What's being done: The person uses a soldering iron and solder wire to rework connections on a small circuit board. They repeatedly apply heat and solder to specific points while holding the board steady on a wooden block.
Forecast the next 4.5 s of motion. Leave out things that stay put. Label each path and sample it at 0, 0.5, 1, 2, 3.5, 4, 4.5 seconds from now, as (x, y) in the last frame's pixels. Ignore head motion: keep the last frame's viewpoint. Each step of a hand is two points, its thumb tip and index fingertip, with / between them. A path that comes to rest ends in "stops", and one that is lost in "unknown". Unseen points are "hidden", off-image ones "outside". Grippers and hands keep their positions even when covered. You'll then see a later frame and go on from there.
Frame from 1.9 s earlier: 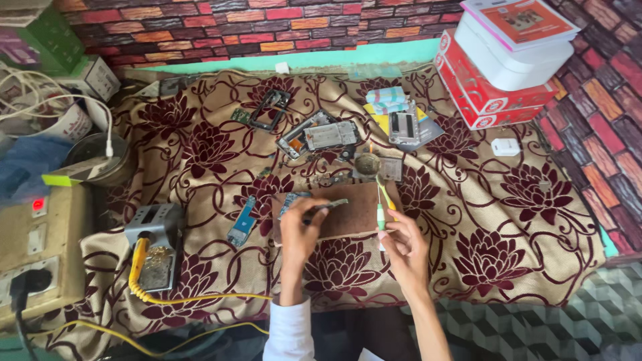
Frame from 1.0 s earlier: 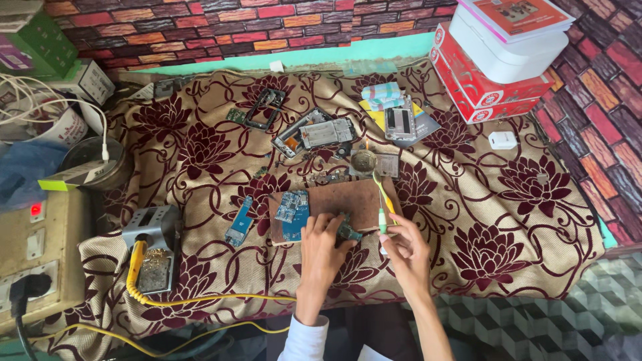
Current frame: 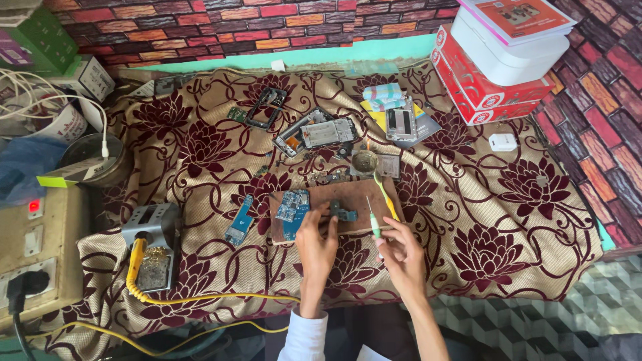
green-handled precision screwdriver: (375, 227) (388, 222) (387, 223) (369, 225) hidden (99, 342) (300, 236)
yellow soldering iron: (136, 256) (136, 256) (136, 256) (136, 256) (134, 260) (305, 199) (418, 222)
left hand: (332, 219)/(327, 206) (324, 231)/(335, 213) (331, 224)/(332, 213) (340, 242)/(337, 203) unknown
right hand: (378, 242)/(384, 218) (391, 239)/(399, 220) (390, 240)/(398, 220) (373, 244)/(383, 223) (140, 254)/(132, 247) (312, 203)/(303, 187) (413, 219)/(412, 212)

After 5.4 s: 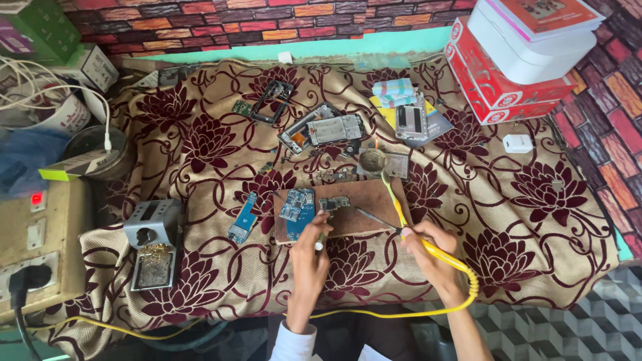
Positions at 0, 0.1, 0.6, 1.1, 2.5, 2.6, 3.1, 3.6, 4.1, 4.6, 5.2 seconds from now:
yellow soldering iron: (415, 238) (416, 238) (416, 237) (411, 236) (404, 180) (404, 180) (403, 179) (411, 173) (388, 195) (418, 228) (412, 238)
right hand: (406, 233)/(408, 240) (408, 234)/(410, 240) (409, 232)/(409, 239) (406, 232)/(407, 239) (394, 169)/(399, 176) (394, 168)/(399, 176) (392, 167)/(398, 175) (401, 165)/(404, 174) (382, 186)/(383, 183) (409, 219)/(408, 227) (406, 232)/(407, 239)

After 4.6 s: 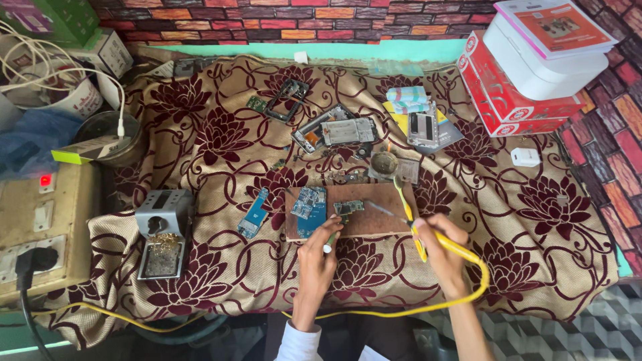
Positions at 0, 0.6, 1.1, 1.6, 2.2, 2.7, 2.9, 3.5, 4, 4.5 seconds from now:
yellow soldering iron: (428, 232) (422, 241) (417, 244) (412, 242) (417, 252) (408, 256) (408, 254) (410, 249) (406, 248) (396, 251)
right hand: (418, 223)/(417, 231) (415, 236)/(415, 242) (407, 237)/(411, 244) (400, 239)/(408, 239) (413, 250)/(414, 243) (402, 251)/(406, 248) (401, 249)/(405, 247) (404, 245)/(407, 243) (399, 244)/(403, 244) (389, 242)/(394, 251)

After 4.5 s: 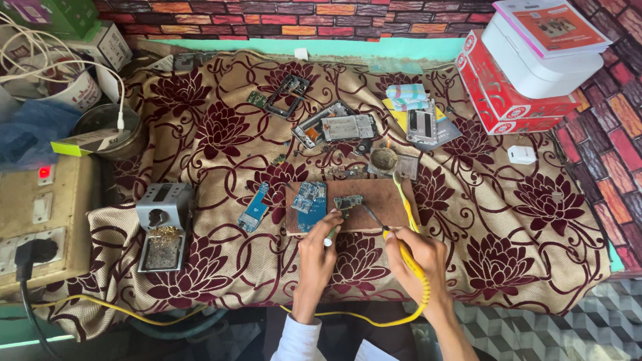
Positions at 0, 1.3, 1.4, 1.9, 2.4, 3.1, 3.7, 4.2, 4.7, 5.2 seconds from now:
green-handled precision screwdriver: (332, 234) (333, 204) (334, 204) (334, 203) (333, 208) (338, 224) (335, 225) (337, 222) (337, 218) (331, 214)
yellow soldering iron: (396, 244) (413, 226) (412, 225) (414, 225) (412, 229) (412, 229) (408, 223) (406, 224) (407, 218) (407, 217)
left hand: (335, 230)/(339, 220) (338, 204)/(339, 197) (339, 203)/(340, 197) (339, 203)/(341, 196) (338, 210)/(340, 202) (342, 224)/(344, 217) (341, 225)/(343, 218) (342, 222)/(343, 216) (341, 220)/(343, 213) (335, 217)/(332, 203)
right hand: (390, 236)/(394, 244) (405, 218)/(409, 224) (405, 216)/(409, 223) (406, 217)/(411, 223) (405, 222)/(409, 228) (404, 222)/(408, 226) (400, 217)/(404, 222) (397, 217)/(404, 227) (399, 212)/(406, 220) (400, 211)/(406, 219)

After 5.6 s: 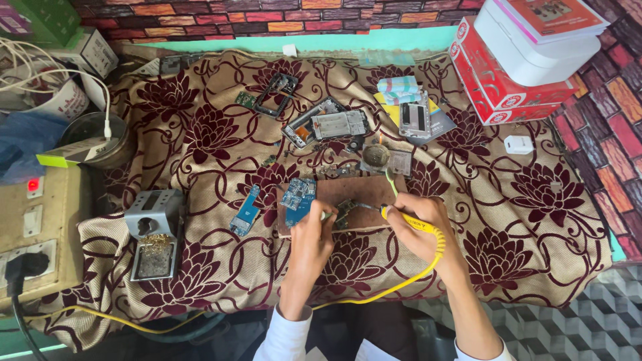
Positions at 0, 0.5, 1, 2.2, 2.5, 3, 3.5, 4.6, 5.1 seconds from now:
yellow soldering iron: (398, 216) (398, 222) (395, 226) (397, 234) (397, 238) (401, 237) (396, 220) (396, 211) (409, 216)
right hand: (390, 210)/(397, 218) (388, 217)/(396, 223) (387, 219)/(394, 228) (389, 227)/(393, 232) (389, 232)/(393, 238) (395, 230)/(398, 238) (387, 215)/(395, 222) (386, 205)/(397, 213) (404, 209)/(405, 218)

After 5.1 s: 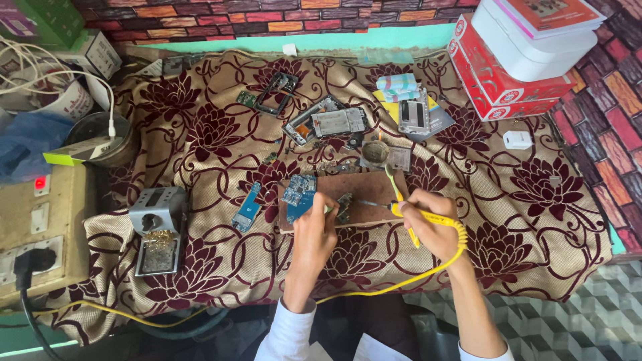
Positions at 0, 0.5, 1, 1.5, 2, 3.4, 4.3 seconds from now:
yellow soldering iron: (409, 212) (407, 215) (406, 215) (401, 213) (405, 209) (400, 223) (404, 205)
right hand: (405, 205)/(406, 214) (402, 209)/(403, 218) (398, 210)/(401, 217) (392, 210)/(398, 214) (396, 207)/(404, 215) (390, 223)/(398, 226) (395, 200)/(405, 208)

